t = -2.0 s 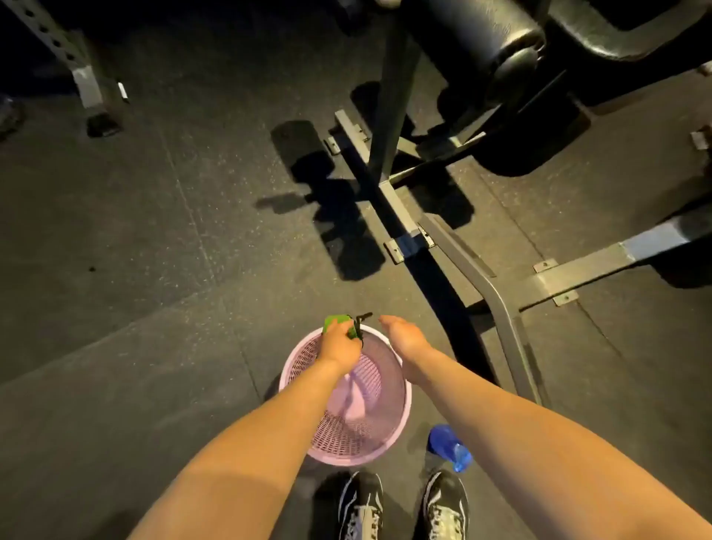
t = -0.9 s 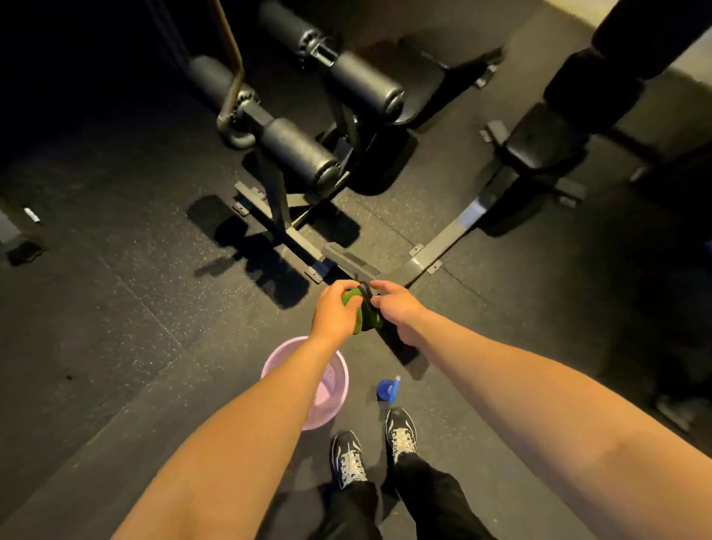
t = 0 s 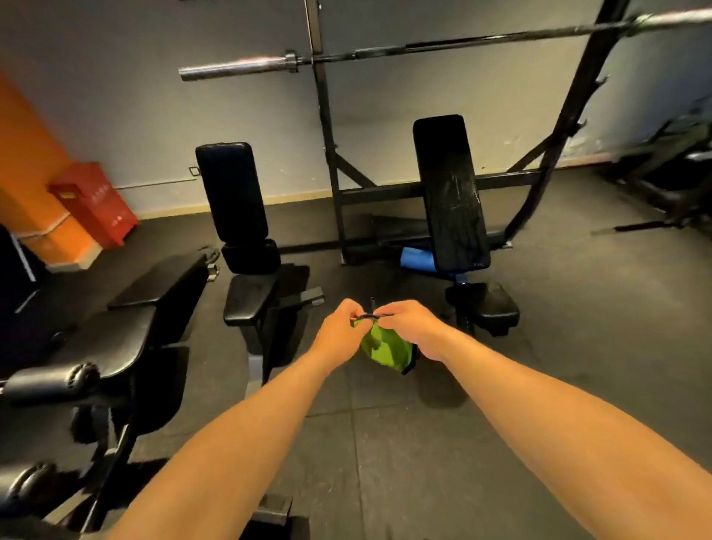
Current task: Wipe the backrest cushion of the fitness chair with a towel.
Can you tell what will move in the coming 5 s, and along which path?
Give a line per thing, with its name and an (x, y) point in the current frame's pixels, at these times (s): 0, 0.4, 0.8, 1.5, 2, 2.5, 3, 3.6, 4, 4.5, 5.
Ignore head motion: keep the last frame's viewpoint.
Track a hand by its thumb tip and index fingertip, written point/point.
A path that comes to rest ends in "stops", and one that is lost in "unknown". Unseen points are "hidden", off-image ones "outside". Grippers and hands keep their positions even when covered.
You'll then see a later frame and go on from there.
green and dark gray towel: (387, 345) (451, 272) (437, 202) (423, 144) (436, 116) (429, 113) (446, 117) (438, 113) (432, 114) (460, 113) (461, 112)
left hand: (369, 322)/(362, 322) (447, 245)/(442, 245) (438, 182)/(434, 182) (421, 133)/(424, 124) (429, 115)/(429, 111) (421, 122)/(421, 117) (424, 132)/(420, 119) (428, 132)/(426, 117) (430, 133)/(428, 118) (425, 135)/(428, 119) (423, 136)/(428, 119)
right hand: (379, 323)/(371, 315) (459, 236)/(451, 233) (450, 173)/(451, 171) (427, 135)/(429, 121) (444, 111)/(441, 107) (427, 116)/(426, 112) (449, 121)/(446, 114) (442, 120)/(436, 113) (430, 122)/(427, 119) (454, 124)/(453, 116) (458, 124)/(458, 114)

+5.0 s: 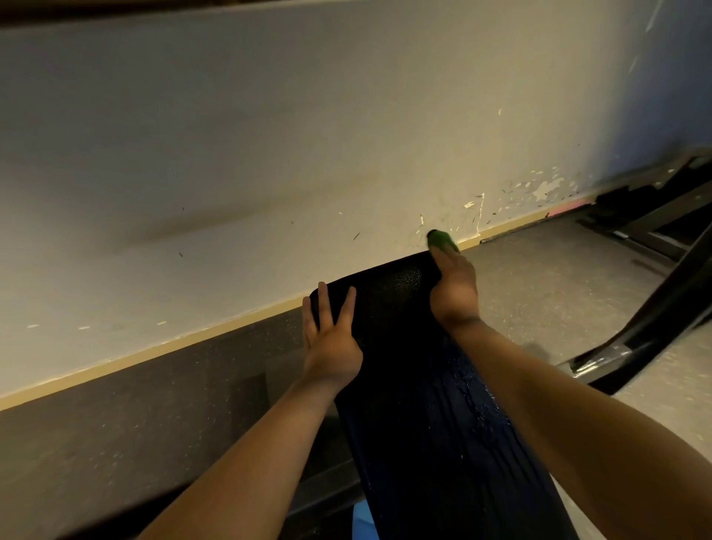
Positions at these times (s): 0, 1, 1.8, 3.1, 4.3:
green and dark gray towel: (442, 243) (409, 250) (449, 259) (472, 301) (354, 302)
left hand: (344, 339)/(349, 284) (347, 332)/(318, 290) (344, 330)/(334, 285) (428, 327)/(421, 280) (344, 343)/(320, 311)
right hand: (441, 278)/(434, 246) (423, 258)/(404, 248) (445, 302)/(448, 264) (470, 311)/(469, 293) (356, 342)/(340, 309)

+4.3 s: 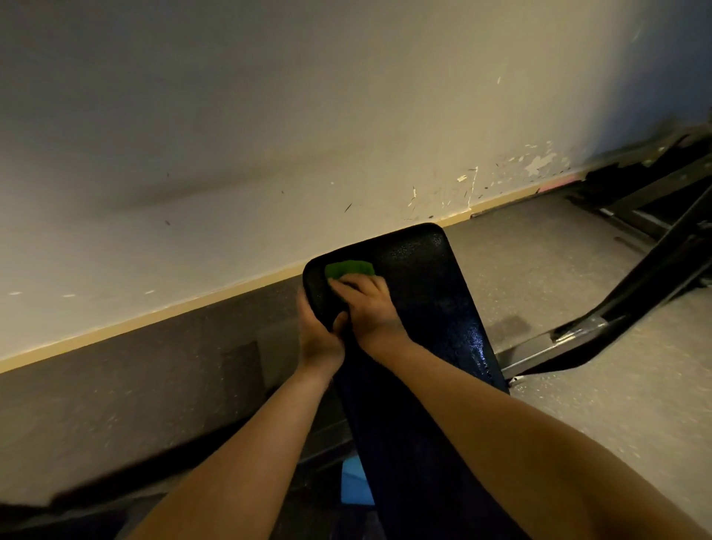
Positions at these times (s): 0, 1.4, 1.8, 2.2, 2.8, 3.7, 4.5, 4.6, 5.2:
green and dark gray towel: (349, 273) (295, 279) (301, 325) (301, 261) (318, 264) (328, 310) (361, 298) (410, 285) (425, 284)
left hand: (339, 312)/(316, 281) (340, 349)/(306, 336) (327, 344)/(322, 336) (339, 354)/(296, 333) (336, 350)/(313, 324) (336, 356)/(321, 322) (339, 346)/(318, 320) (339, 348)/(315, 320) (342, 348)/(321, 313)
right hand: (351, 312)/(336, 279) (325, 304)/(291, 295) (303, 354)/(309, 356) (332, 263)/(301, 251) (344, 282)/(316, 266) (332, 336)/(317, 311) (380, 334)/(351, 302) (418, 325)/(397, 284) (432, 324)/(412, 283)

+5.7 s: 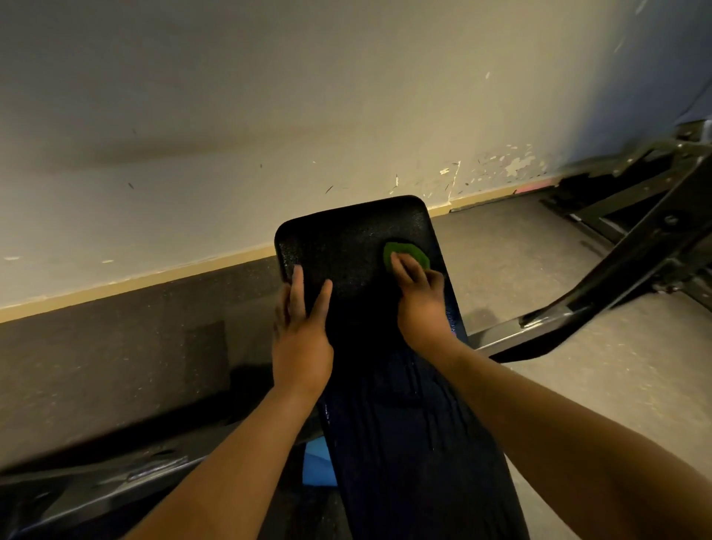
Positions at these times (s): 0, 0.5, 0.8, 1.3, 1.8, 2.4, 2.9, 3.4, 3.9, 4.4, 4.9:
green and dark gray towel: (406, 258) (413, 233) (451, 271) (451, 302) (444, 264) (401, 247) (416, 244) (400, 253) (374, 257) (320, 266) (296, 317)
left hand: (319, 330)/(325, 280) (361, 315)/(359, 273) (362, 314)/(362, 270) (412, 312)/(419, 268) (406, 315)/(414, 270) (346, 314)/(317, 268) (342, 319)/(296, 274) (336, 325)/(294, 275) (331, 328)/(280, 279) (329, 327)/(284, 284) (318, 362)/(278, 319)
right hand: (406, 295)/(395, 256) (402, 274)/(395, 229) (440, 306)/(441, 270) (468, 294)/(453, 291) (442, 276)/(446, 252) (388, 295)/(376, 256) (413, 287)/(412, 242) (400, 298)/(395, 259) (386, 298)/(375, 264) (349, 297)/(323, 269) (307, 341)/(289, 311)

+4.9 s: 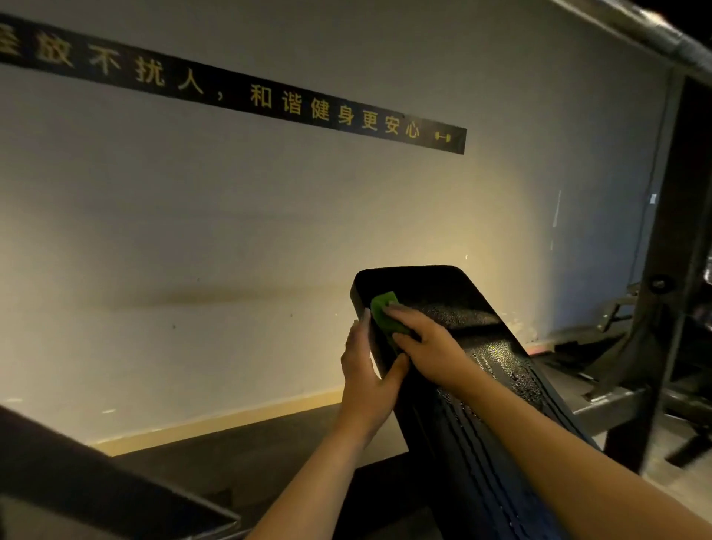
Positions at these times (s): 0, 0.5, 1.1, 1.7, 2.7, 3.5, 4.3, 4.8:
green and dark gray towel: (386, 312) (363, 296) (359, 326) (356, 333) (398, 328) (402, 333) (443, 356) (410, 322)
left hand: (409, 354)/(372, 309) (349, 306)/(357, 287) (365, 333)/(369, 324) (374, 340)/(387, 338) (405, 355)/(410, 331) (401, 346)/(407, 326) (394, 348)/(382, 312) (398, 346)/(377, 317)
right hand: (396, 337)/(380, 307) (402, 331)/(392, 310) (403, 332)/(393, 312) (409, 336)/(395, 314) (433, 340)/(419, 324) (426, 340)/(420, 318) (461, 348)/(443, 327) (419, 340)/(402, 311)

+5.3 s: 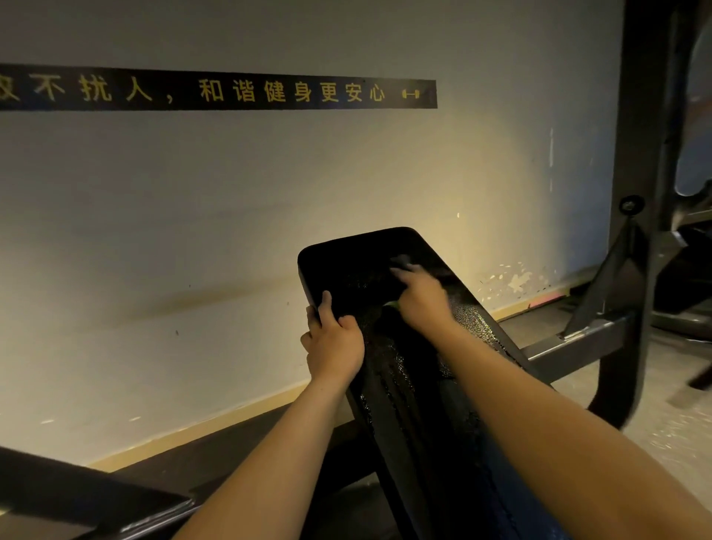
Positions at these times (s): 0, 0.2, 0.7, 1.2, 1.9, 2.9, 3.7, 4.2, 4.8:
green and dark gray towel: (399, 281) (337, 286) (397, 288) (454, 305) (365, 321) (432, 302) (415, 288) (342, 293) (478, 320)
left hand: (339, 316)/(323, 289) (338, 315)/(322, 289) (340, 316)/(325, 290) (342, 318)/(316, 299) (340, 321)/(317, 298) (344, 325)/(316, 304) (342, 325)/(310, 302) (340, 322)/(313, 302) (348, 340)/(317, 321)
right hand: (395, 296)/(393, 266) (349, 300)/(329, 278) (402, 308)/(389, 258) (463, 319)/(449, 283) (375, 324)/(355, 299) (450, 314)/(438, 286) (434, 301)/(420, 273) (357, 301)/(341, 291) (491, 345)/(476, 313)

